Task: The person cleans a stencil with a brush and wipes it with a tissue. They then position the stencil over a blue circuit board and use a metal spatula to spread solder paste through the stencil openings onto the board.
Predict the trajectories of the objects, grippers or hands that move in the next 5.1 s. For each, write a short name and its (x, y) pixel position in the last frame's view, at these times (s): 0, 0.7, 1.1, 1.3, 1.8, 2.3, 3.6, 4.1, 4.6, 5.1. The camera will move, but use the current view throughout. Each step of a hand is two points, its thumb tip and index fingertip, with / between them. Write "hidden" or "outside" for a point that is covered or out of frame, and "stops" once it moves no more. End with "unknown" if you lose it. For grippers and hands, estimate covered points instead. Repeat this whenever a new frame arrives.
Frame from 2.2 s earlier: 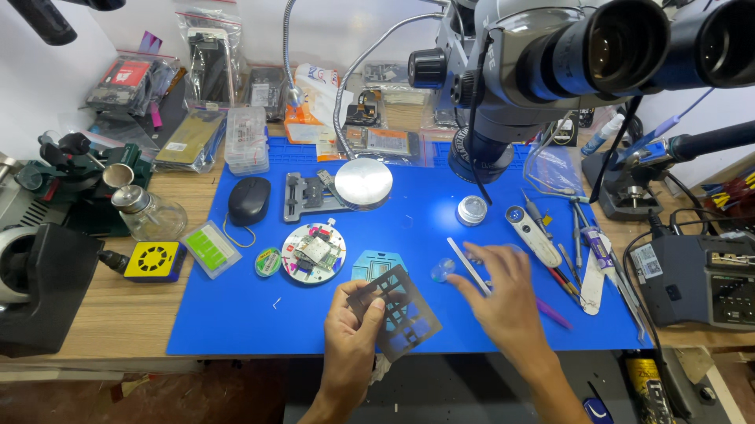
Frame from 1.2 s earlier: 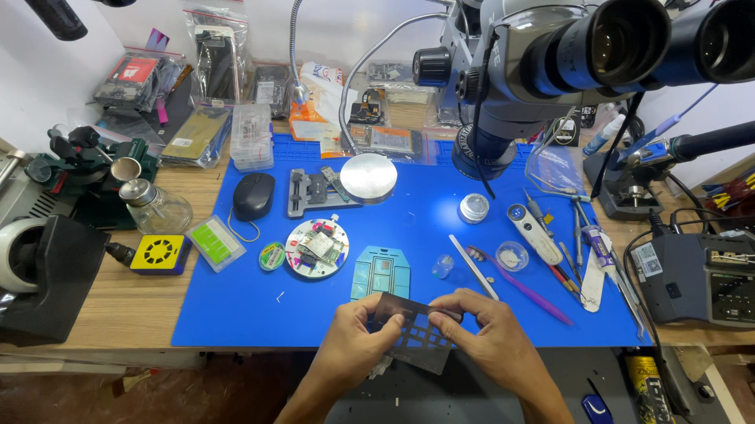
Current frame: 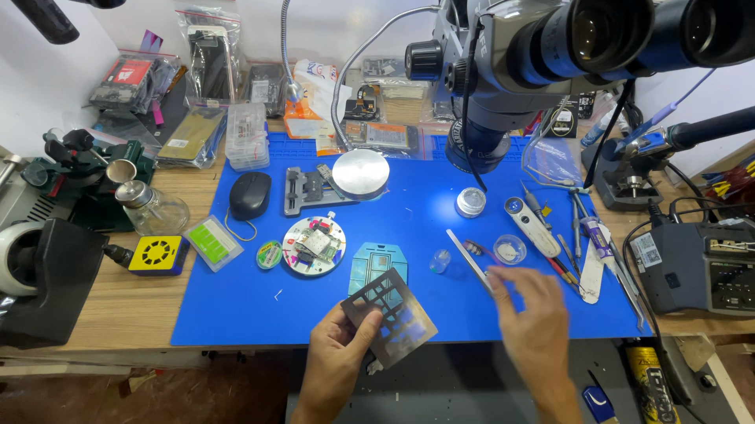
metal reballing stencil: (389, 317) (392, 347) (387, 351) (382, 350) (378, 334) (382, 330) (451, 289) (419, 349) (394, 334) (310, 271)
purple toothbrush: (510, 278) (439, 342) (445, 337) (483, 306) (439, 352) (535, 291) (529, 305) stops
crumpled white tissue: (374, 366) (374, 366) (374, 366) (374, 366) (374, 366) hidden (364, 396) (355, 387) stops
small clear plastic cap: (440, 261) (440, 261) (440, 261) (440, 261) (440, 261) (440, 261) (440, 261) (440, 261) (446, 210) (441, 209)
left hand: (375, 314)/(385, 304) (375, 327)/(394, 322) (371, 330)/(387, 336) (366, 330)/(384, 327) (367, 324)/(372, 334) (367, 326)/(378, 309) (379, 397)/(352, 405) (392, 369)/(387, 345) (368, 341)/(372, 335) (286, 291)/(291, 282)
right hand: (488, 286)/(490, 270) (463, 359)/(456, 347) (467, 351)/(460, 343) (495, 328)/(497, 314) (452, 362)/(446, 365) (535, 300)/(551, 281) (483, 297)/(478, 283) (447, 323)/(430, 314) (436, 220)/(442, 204) (388, 264)/(387, 256)

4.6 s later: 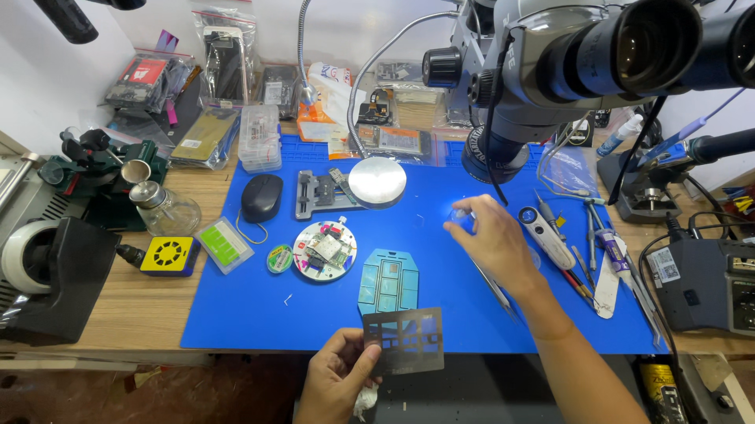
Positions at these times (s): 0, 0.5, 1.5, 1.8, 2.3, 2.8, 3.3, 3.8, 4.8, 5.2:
metal reballing stencil: (403, 342) (317, 273) (321, 275) (322, 274) (400, 287) (502, 265) (479, 271) (452, 259) stops
teal octagonal reballing board: (388, 287) (388, 287) (388, 287) (388, 287) (388, 287) (411, 303) (396, 304) (383, 289) (374, 291) (374, 289)
tiny square chip: (394, 267) (395, 268) (379, 303) (424, 305) (424, 305) (424, 305) (424, 305) (400, 281) (416, 273) hidden
left hand: (377, 348)/(381, 343) (296, 296)/(300, 287) (309, 297)/(313, 283) (307, 298)/(311, 286) (382, 311)/(386, 301) (407, 345)/(393, 287) (412, 346)/(395, 261) (413, 321)/(347, 245) (371, 298)/(368, 274) (372, 298)/(363, 269)
right hand: (448, 227)/(454, 211) (398, 271)/(398, 263) (382, 309)/(387, 305) (403, 304)/(410, 305) (430, 296)/(425, 293) (523, 273)/(527, 248) (501, 267)/(492, 246) (419, 286)/(415, 256) (422, 270)/(426, 266) (417, 278)/(419, 283)

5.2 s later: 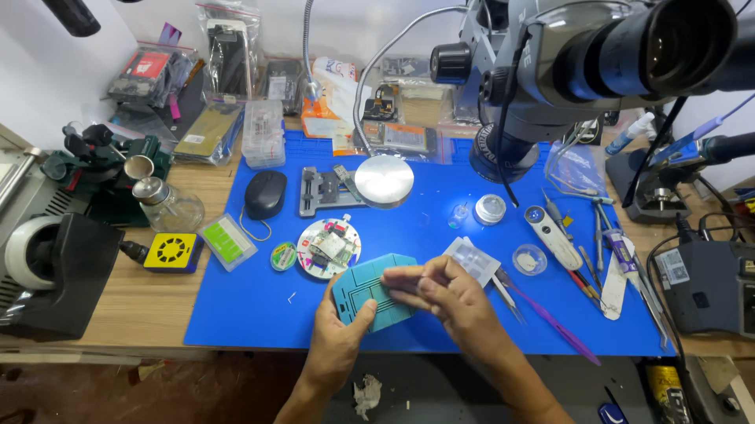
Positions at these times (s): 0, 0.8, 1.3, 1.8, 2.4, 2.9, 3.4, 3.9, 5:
metal reballing stencil: (468, 264) (468, 264) (468, 264) (468, 264) (468, 264) (468, 264) (457, 275) (460, 269) (425, 275)
teal octagonal reballing board: (376, 292) (377, 295) (379, 294) (375, 293) (380, 296) (381, 296) (380, 295) (376, 293) (392, 297)
tiny square chip: hidden hidden hidden (418, 289) (399, 278) (395, 284) (393, 283) (389, 281) hidden
left hand: (374, 301)/(366, 271) (374, 304)/(367, 278) (376, 302)/(370, 275) (371, 301)/(365, 273) (373, 301)/(371, 270) (376, 301)/(372, 270) (366, 299)/(367, 269) (361, 298)/(362, 269) (380, 285)/(393, 272)
right hand: (421, 281)/(423, 287) (423, 317)/(428, 309) (411, 325)/(419, 313) (419, 298)/(426, 295) (408, 289)/(398, 274) (400, 293)/(397, 284) (463, 264)/(484, 238) (488, 262)/(484, 256) (456, 262)/(447, 241)

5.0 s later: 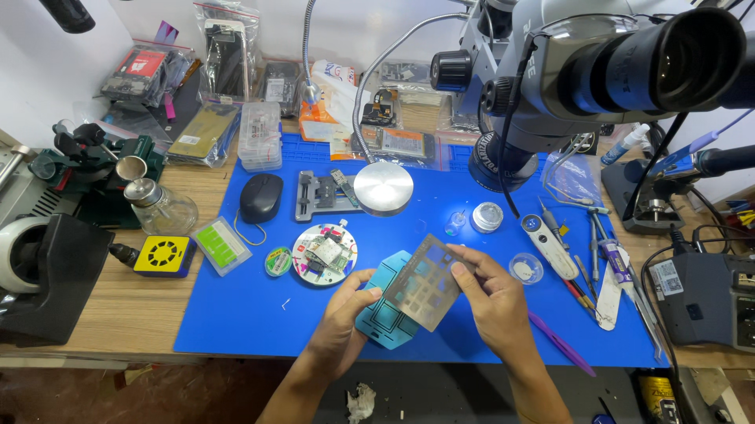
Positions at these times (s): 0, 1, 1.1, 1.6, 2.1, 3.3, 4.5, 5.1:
metal reballing stencil: (428, 281) (442, 274) (425, 278) (414, 272) (410, 273) (408, 273) (408, 279) (409, 282)
left hand: (379, 288)/(392, 276) (373, 280)/(388, 277) (373, 282)/(389, 277) (376, 285)/(391, 281) (381, 287)/(391, 277) (388, 289)/(387, 281) (390, 292)/(386, 289) (389, 292)/(383, 291)
right hand: (457, 267)/(447, 246) (457, 270)/(459, 240) (441, 270)/(441, 240) (427, 263)/(426, 235) (423, 265)/(420, 237) (422, 268)/(428, 240) (400, 282)/(410, 242) (401, 283)/(413, 242)

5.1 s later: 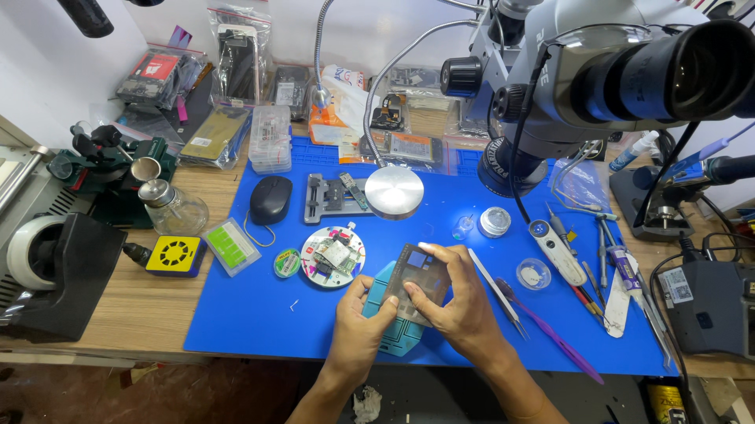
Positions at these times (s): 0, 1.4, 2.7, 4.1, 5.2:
metal reballing stencil: (419, 285) (418, 281) (419, 266) (440, 305) (437, 301)
teal octagonal reballing board: (395, 310) (395, 307) (413, 305) (405, 303) (412, 296)
left hand: (397, 296)/(391, 294) (397, 297)/(391, 293) (405, 281)/(413, 273) (413, 291)/(400, 285) (406, 294)/(412, 288)
right hand: (409, 287)/(421, 246) (410, 290)/(422, 245) (422, 285)/(420, 270) (462, 283)/(466, 256) (448, 300)/(437, 288)

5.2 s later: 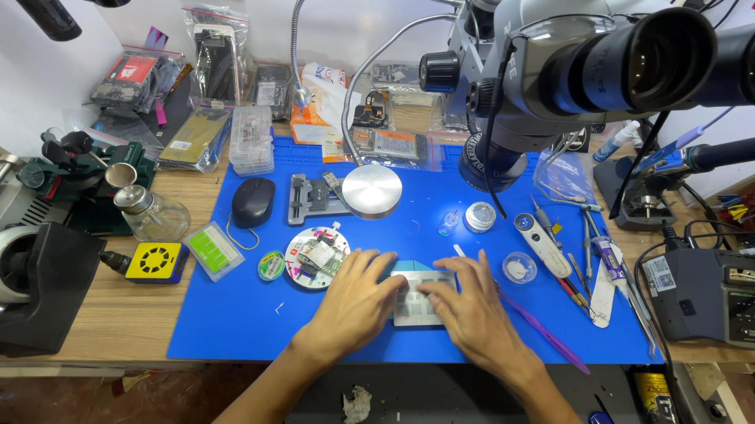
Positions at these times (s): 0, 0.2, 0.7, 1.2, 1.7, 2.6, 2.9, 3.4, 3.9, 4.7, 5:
purple and white tube: (609, 259) (609, 259) (609, 259) (609, 259) (609, 259) (609, 259) (609, 259) (598, 258) (587, 252) (582, 246) (582, 246)
thin metal spatula: (644, 307) (644, 307) (644, 307) (644, 307) (644, 307) (644, 307) hidden hidden hidden (636, 302) (644, 341)
left hand: (393, 292)/(399, 286) (396, 305)/(400, 285) (386, 315)/(403, 300) (381, 314)/(402, 296) (393, 308)/(405, 290) (347, 292)/(348, 276) (344, 287)/(345, 271) (346, 286)/(345, 268) (344, 285)/(345, 267) (344, 286)/(346, 268) (348, 290)/(350, 272)
right hand: (435, 296)/(424, 285) (440, 272)/(426, 262) (454, 292)/(432, 280) (435, 300)/(419, 291) (511, 277)/(520, 283) (676, 285)/(659, 298) (607, 296)/(605, 291) (614, 284)/(605, 290) (619, 251)/(604, 236) (633, 341)/(641, 330) (660, 383)/(653, 374)

